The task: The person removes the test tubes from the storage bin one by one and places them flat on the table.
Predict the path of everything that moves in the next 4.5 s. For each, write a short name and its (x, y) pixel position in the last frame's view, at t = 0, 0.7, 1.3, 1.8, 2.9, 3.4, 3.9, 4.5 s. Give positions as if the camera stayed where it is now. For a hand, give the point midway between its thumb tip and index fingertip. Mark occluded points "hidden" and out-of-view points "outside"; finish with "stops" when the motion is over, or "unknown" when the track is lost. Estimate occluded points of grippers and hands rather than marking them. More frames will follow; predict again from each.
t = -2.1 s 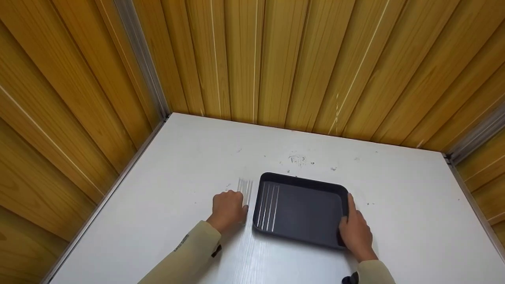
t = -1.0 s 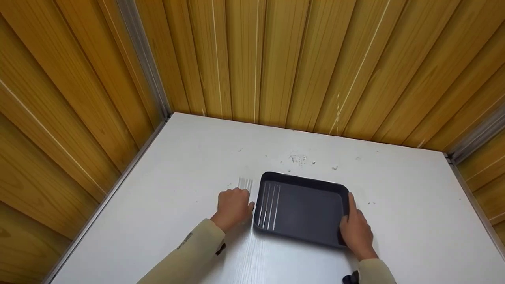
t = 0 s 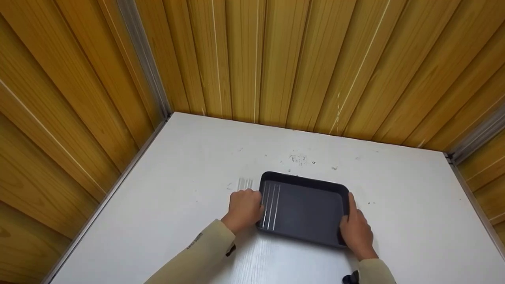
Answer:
left hand: (263, 207) (270, 213) (275, 217) (278, 219) (282, 222) (281, 221) (280, 218) (275, 217)

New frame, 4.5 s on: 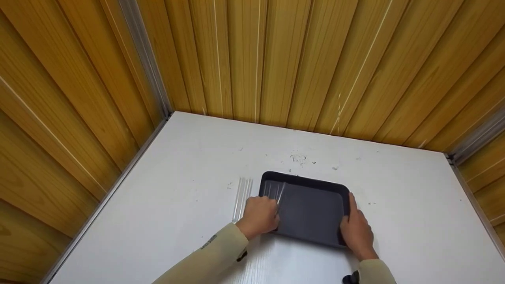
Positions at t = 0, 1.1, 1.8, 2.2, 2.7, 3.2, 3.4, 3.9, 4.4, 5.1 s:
clear glass test tube: (278, 204) (269, 199) (261, 197) (256, 196) (251, 196) (245, 195) (242, 196) (238, 196) (235, 197) (233, 197)
left hand: (276, 217) (268, 213) (261, 212) (256, 211) (250, 210) (245, 210) (243, 210) (240, 207) (236, 210) (235, 209)

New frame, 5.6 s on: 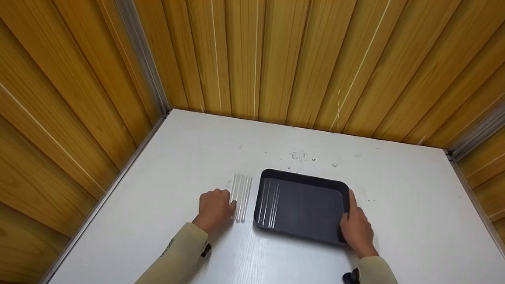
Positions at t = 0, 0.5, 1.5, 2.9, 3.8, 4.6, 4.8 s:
left hand: (235, 206) (237, 206) (246, 202) (264, 204) (270, 212) (276, 216) (276, 215)

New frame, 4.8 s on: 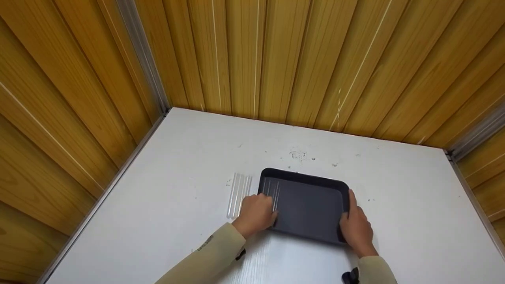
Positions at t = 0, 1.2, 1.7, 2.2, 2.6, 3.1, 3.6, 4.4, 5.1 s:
clear glass test tube: (274, 204) (278, 203) (277, 201) (273, 199) (270, 197) (266, 195) (264, 194) (255, 194) (244, 194)
left hand: (276, 215) (277, 217) (276, 214) (271, 213) (268, 212) (264, 210) (262, 209) (253, 208) (244, 207)

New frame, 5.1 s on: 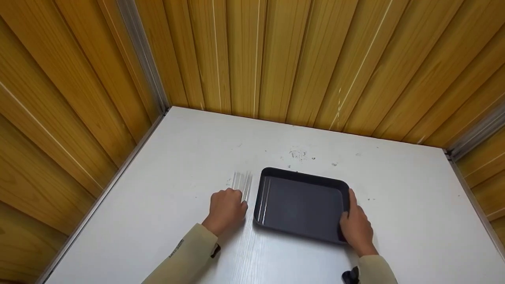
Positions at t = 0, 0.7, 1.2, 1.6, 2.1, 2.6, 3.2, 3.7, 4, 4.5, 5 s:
clear glass test tube: (245, 193) (235, 193) (232, 193) (230, 194) stops
left hand: (244, 207) (235, 205) (233, 204) (231, 205) (229, 206) (230, 205) (232, 204) (236, 203) (243, 202) (249, 199) (252, 197)

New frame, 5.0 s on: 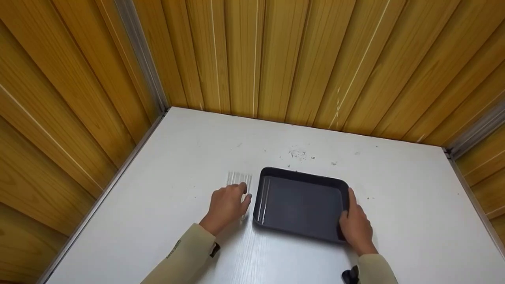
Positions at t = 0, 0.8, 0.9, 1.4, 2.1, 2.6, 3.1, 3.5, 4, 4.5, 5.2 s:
left hand: (251, 197) (259, 198) (260, 199) (262, 202) (262, 205) (263, 207) (265, 208) (266, 208) (266, 208) (269, 210) (269, 212)

